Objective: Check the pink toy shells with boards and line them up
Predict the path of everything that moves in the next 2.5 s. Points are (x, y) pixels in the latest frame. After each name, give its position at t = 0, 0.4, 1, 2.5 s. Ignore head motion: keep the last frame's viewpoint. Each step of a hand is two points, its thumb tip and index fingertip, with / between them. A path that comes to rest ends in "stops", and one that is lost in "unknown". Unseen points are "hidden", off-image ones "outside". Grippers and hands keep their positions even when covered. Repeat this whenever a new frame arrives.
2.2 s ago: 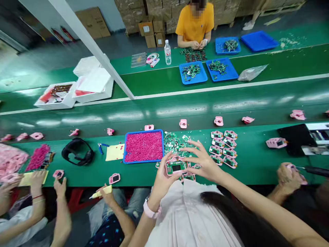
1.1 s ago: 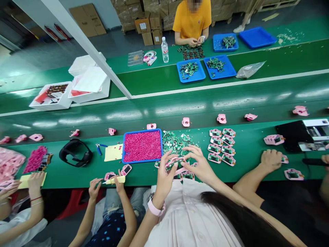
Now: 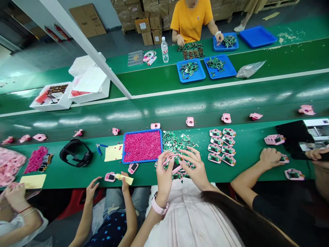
pink toy shell with circuit board: (173, 163) (178, 160) (186, 164) hidden
left hand: (173, 158)/(169, 152) (175, 161)/(169, 149) (178, 169)/(177, 169) (141, 171)/(135, 167)
right hand: (180, 162)/(178, 158) (185, 158)/(184, 156) (193, 161)/(191, 159) unknown

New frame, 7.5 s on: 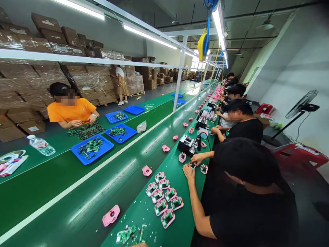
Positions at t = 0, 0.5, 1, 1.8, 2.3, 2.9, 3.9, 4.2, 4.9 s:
right hand: (179, 175)/(178, 168) (166, 190)/(161, 184) outside outside outside outside outside outside outside

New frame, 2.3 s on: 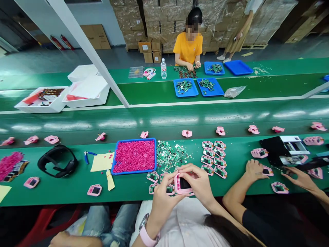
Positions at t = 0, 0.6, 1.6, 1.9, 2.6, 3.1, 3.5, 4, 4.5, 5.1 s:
pink toy shell with circuit board: (184, 183) (152, 176) (162, 175) (165, 178) (165, 181) (167, 178) (167, 177) (165, 175) (166, 174) (180, 169)
left hand: (189, 195)/(179, 175) (155, 182)/(145, 173) (165, 184)/(155, 172) (169, 188)/(158, 173) (166, 180)/(161, 175) (165, 175)/(162, 172) (166, 174)/(164, 170) (164, 172)/(161, 168) (163, 171)/(161, 166) (155, 171)/(153, 167)
right hand: (179, 173)/(178, 175) (195, 164)/(190, 159) (180, 175)/(178, 171) (177, 181)/(173, 174) (176, 182)/(171, 175) (174, 175)/(170, 167) (175, 175)/(171, 171) (184, 162)/(181, 161) (174, 173)/(171, 164) (186, 169)/(184, 166)

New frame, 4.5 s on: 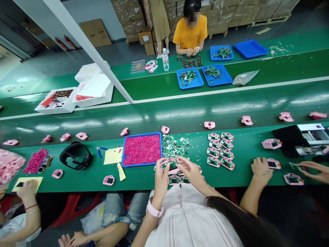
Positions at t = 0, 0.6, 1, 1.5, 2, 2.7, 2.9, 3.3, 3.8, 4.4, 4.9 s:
pink toy shell with circuit board: (171, 166) (185, 162) (197, 155) (195, 158) (194, 159) (194, 153) (194, 153) (194, 153) (194, 153) (196, 158) (179, 161)
left hand: (168, 164)/(166, 159) (161, 164)/(160, 160) (132, 176)/(126, 175) (122, 180)/(116, 180) (123, 184)/(117, 184) (154, 180)/(154, 173) (153, 177)/(153, 171) (152, 176)/(152, 171) (152, 178)/(151, 173) (154, 177)/(152, 170) (160, 176)/(158, 171)
right hand: (179, 166)/(176, 156) (191, 161)/(190, 158) (199, 153)/(200, 151) (198, 157)/(199, 154) (198, 160)/(198, 156) (198, 175)/(197, 173) (199, 174)/(197, 173) (200, 172)/(200, 173) (196, 157)/(196, 154) (198, 162)/(198, 161) (182, 166)/(182, 166)

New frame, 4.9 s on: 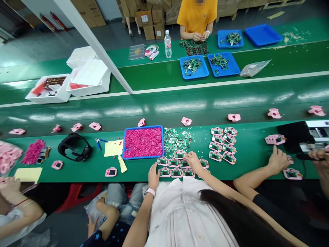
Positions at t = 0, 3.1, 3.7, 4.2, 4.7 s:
pink toy shell with circuit board: (179, 155) hidden (153, 157) stops

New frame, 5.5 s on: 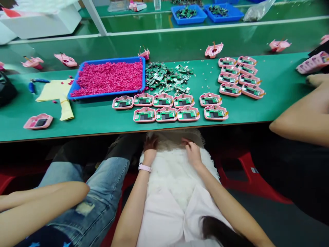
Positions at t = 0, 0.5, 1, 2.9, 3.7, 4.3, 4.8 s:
right hand: (181, 147)/(174, 145) (193, 148)/(190, 143) (205, 156)/(200, 152) (206, 157)/(202, 157) (207, 159)/(206, 159) (209, 155)/(208, 156) (210, 155)/(209, 154)

